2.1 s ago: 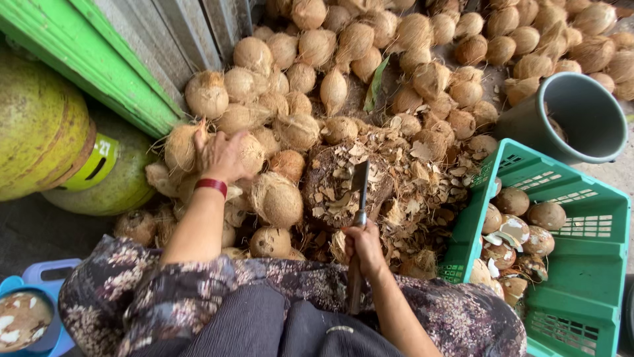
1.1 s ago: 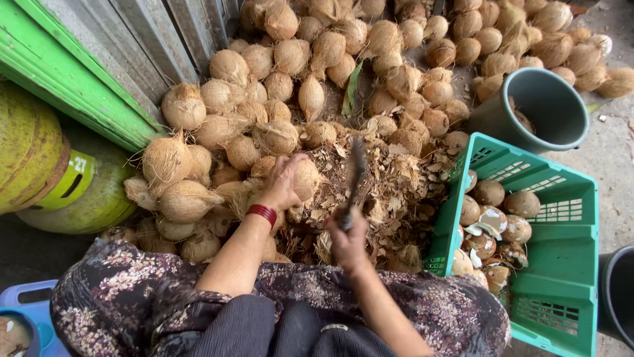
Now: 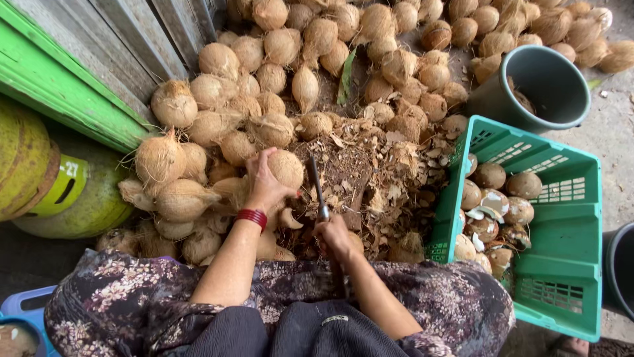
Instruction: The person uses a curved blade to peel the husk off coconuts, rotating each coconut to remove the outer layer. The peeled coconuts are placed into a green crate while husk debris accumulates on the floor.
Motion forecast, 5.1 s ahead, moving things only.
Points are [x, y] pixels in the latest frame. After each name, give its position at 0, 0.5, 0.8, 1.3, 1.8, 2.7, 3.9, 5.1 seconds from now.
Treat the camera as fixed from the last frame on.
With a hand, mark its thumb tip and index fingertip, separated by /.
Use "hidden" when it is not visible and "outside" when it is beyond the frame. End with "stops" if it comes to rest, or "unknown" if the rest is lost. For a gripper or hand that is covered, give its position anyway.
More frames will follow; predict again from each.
wooden-handled cleaver: [324, 215] [348, 217] [357, 204] [367, 194] [347, 201] [339, 206] [360, 183] [339, 184]
tuft of coconut husk fibre: [330, 241] [330, 241] [330, 241] [330, 241] [330, 241] [330, 241] [330, 241] [373, 188]
left hand: [299, 195]/[275, 149] [285, 167]/[257, 144] [293, 166]/[260, 157] [303, 171]/[281, 144] [298, 162]/[276, 145] [306, 196]/[284, 149] [302, 191]/[278, 148] [301, 187]/[276, 147]
right hand: [318, 233]/[317, 234] [346, 238]/[342, 220] [345, 222]/[348, 218] [340, 204]/[344, 207] [322, 211]/[322, 211] [322, 217]/[323, 215] [366, 181]/[374, 185] [371, 195]/[381, 189]

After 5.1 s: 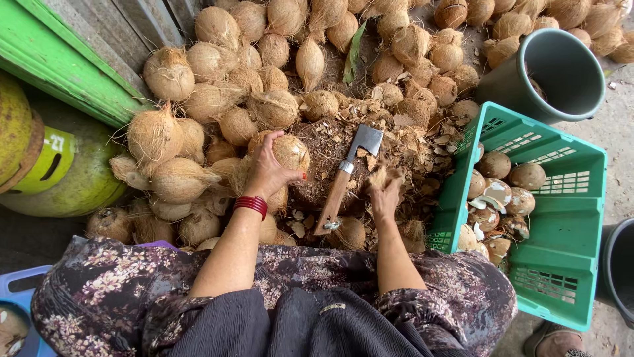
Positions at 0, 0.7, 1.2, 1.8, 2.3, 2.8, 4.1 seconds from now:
brown coconut: [287, 155] [280, 149] [258, 143] [272, 141] [296, 162] [290, 166] [291, 168]
wooden-handled cleaver: [344, 176] [344, 176] [344, 176] [344, 176] [349, 176] [340, 203] [333, 217]
tuft of coconut husk fibre: [381, 179] [312, 128] [301, 153] [310, 186] [328, 232] [328, 232] hidden
left hand: [305, 174]/[281, 130] [302, 168]/[270, 127] [276, 148]/[238, 127] [293, 146]/[251, 119] [309, 188]/[297, 143] [298, 192]/[289, 143] [304, 193]/[291, 144]
right hand: [374, 185]/[384, 179] [320, 135]/[321, 126] [330, 165]/[320, 153] [332, 192]/[330, 184] [341, 201]/[355, 173] [327, 218]/[327, 215] [319, 220]/[319, 221]

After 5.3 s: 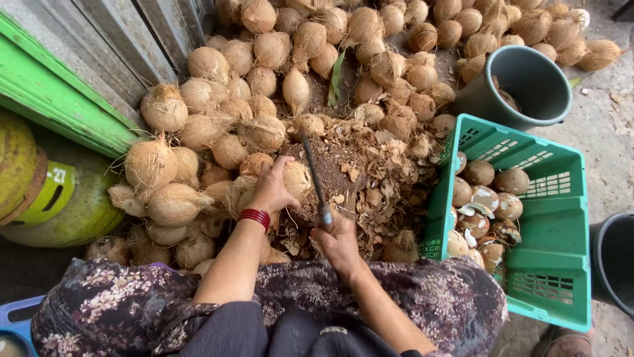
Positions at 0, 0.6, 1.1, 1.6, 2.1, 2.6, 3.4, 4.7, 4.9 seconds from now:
brown coconut: [292, 180] [287, 182] [291, 179] [294, 175] [290, 168] [281, 176] [281, 180] [283, 179] [286, 179]
left hand: [299, 206]/[291, 157] [303, 197]/[289, 158] [304, 200]/[289, 148] [307, 193]/[293, 159] [302, 193]/[292, 152] [296, 196]/[285, 155] [289, 202]/[290, 158] [295, 200]/[289, 156] [297, 202]/[290, 157]
right hand: [320, 231]/[320, 229] [311, 230]/[314, 231] [318, 228]/[319, 229] [314, 229]/[315, 228] [312, 235]/[314, 236] [315, 233]/[317, 231] [305, 235]/[307, 231] [313, 229]/[311, 227] [309, 224]/[310, 223]

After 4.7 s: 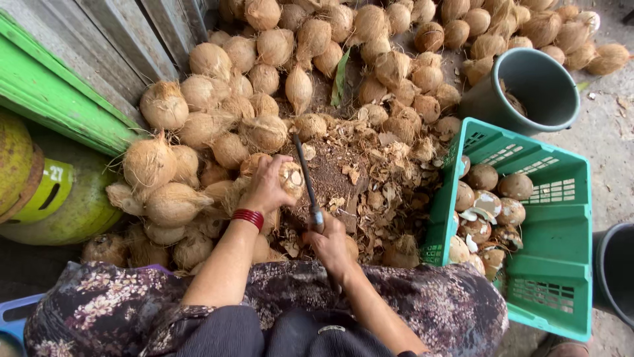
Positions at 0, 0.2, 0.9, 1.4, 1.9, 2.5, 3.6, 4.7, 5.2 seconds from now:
wooden-handled cleaver: [318, 218] [318, 220] [319, 209] [317, 218] [315, 222] [324, 207] [325, 210] [333, 205] [322, 207]

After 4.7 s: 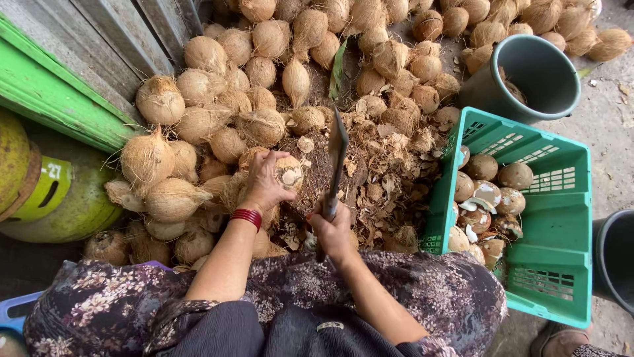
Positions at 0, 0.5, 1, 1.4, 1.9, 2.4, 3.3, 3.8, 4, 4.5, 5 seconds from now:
wooden-handled cleaver: [330, 205] [319, 207] [313, 214] [314, 218] [313, 207] [314, 209] [314, 214] [310, 210] [319, 210] stops
right hand: [312, 221]/[314, 219] [311, 226]/[315, 222] [303, 238]/[305, 238] [308, 237]/[307, 235] [308, 225]/[307, 223] [309, 229]/[309, 223] [310, 230]/[308, 229] [310, 228]/[305, 221] [313, 223]/[311, 220] stops

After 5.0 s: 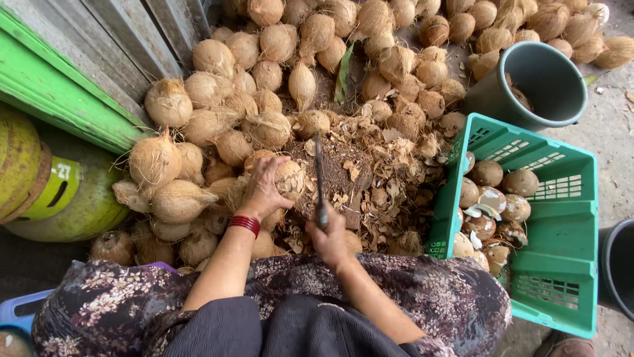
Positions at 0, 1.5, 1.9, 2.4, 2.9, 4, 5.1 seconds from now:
wooden-handled cleaver: [323, 215] [312, 223] [313, 221] [327, 215] [326, 215] [318, 219] [316, 223]
left hand: [294, 204]/[287, 157] [299, 203]/[285, 157] [302, 208]/[283, 160] [295, 208]/[288, 162] [291, 208]/[290, 163] [295, 206]/[288, 166] [285, 191]/[285, 161]
right hand: [313, 224]/[315, 222] [308, 236]/[310, 232] [308, 237]/[306, 234] [315, 229]/[318, 228] [311, 233]/[315, 228] [310, 232]/[312, 232] [305, 237]/[307, 234]

